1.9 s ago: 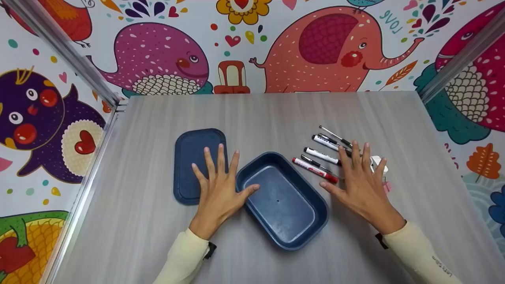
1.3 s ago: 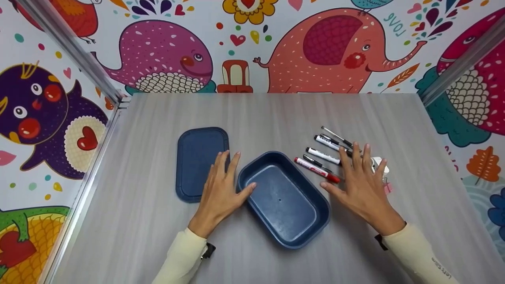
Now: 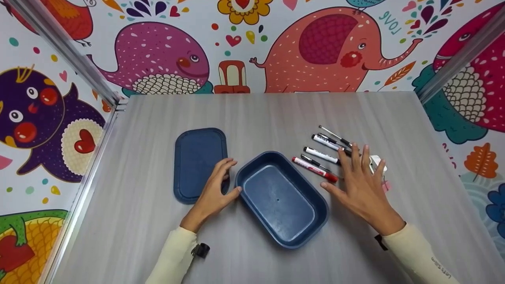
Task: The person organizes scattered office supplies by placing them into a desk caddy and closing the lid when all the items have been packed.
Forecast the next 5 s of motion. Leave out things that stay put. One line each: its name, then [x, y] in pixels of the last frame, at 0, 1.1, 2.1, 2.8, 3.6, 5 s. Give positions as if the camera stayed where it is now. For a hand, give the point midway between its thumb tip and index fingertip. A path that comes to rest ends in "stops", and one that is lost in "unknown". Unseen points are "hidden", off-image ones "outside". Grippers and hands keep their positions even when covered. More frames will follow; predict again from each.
right hand: [330, 171] [332, 173] [339, 169] [350, 172] [357, 175] [357, 177]

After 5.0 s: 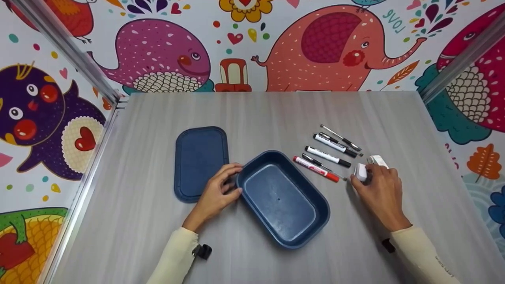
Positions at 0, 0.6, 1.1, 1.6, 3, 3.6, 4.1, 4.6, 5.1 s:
small white stapler: [361, 172] [361, 172] [361, 172] [360, 173] [357, 171] [355, 170] [350, 171] [346, 172] [341, 172]
right hand: [359, 177] [361, 180] [364, 181] [363, 180] [361, 176] [358, 176] [352, 176] [348, 177] [343, 178]

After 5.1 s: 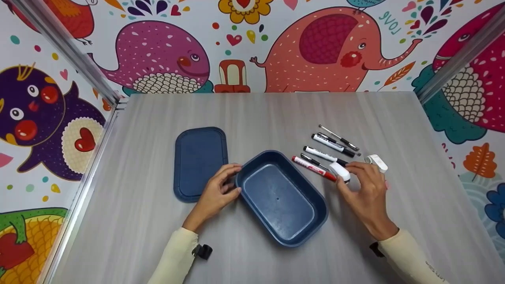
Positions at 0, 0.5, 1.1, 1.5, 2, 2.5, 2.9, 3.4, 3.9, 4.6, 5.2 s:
small white stapler: [339, 171] [334, 170] [320, 173] [310, 176] [300, 177] [291, 182] [284, 183] [274, 181] [266, 181] [262, 179] [261, 182]
right hand: [341, 177] [337, 176] [323, 178] [312, 181] [303, 181] [294, 187] [286, 187] [277, 186] [269, 184] [264, 183] [265, 188]

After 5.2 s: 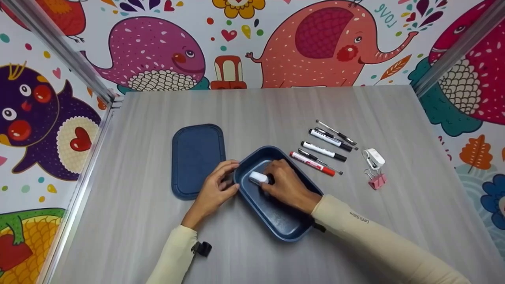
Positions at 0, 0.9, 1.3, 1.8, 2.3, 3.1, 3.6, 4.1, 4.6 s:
right hand: [263, 184] [267, 187] [276, 189] [287, 190] [303, 186] [323, 178] [337, 175] [346, 170] [360, 163]

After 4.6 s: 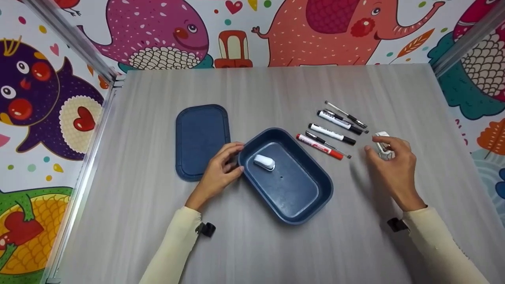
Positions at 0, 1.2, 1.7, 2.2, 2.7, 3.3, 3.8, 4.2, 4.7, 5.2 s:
larger white stapler: [383, 143] [384, 142] [384, 141] [385, 141] [384, 141] [385, 141] [387, 138] [382, 136] [367, 138] [357, 141]
right hand: [370, 147] [388, 143] [388, 145] [389, 146] [387, 146] [388, 145] [391, 143] [385, 141] [370, 143] [361, 145]

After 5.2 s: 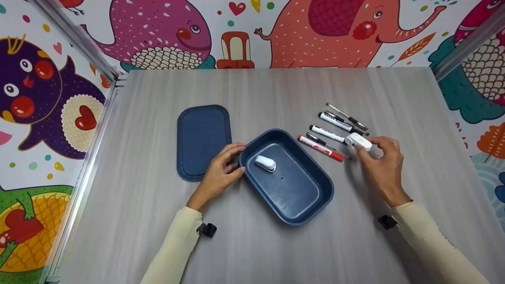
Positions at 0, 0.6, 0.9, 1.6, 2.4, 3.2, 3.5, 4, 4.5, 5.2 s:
larger white stapler: [358, 143] [347, 146] [340, 148] [320, 155] [303, 171] [292, 176] [288, 178] [282, 182] [279, 183] [279, 186]
right hand: [362, 147] [350, 152] [344, 153] [323, 161] [306, 176] [295, 181] [290, 183] [283, 186] [280, 187] [279, 187]

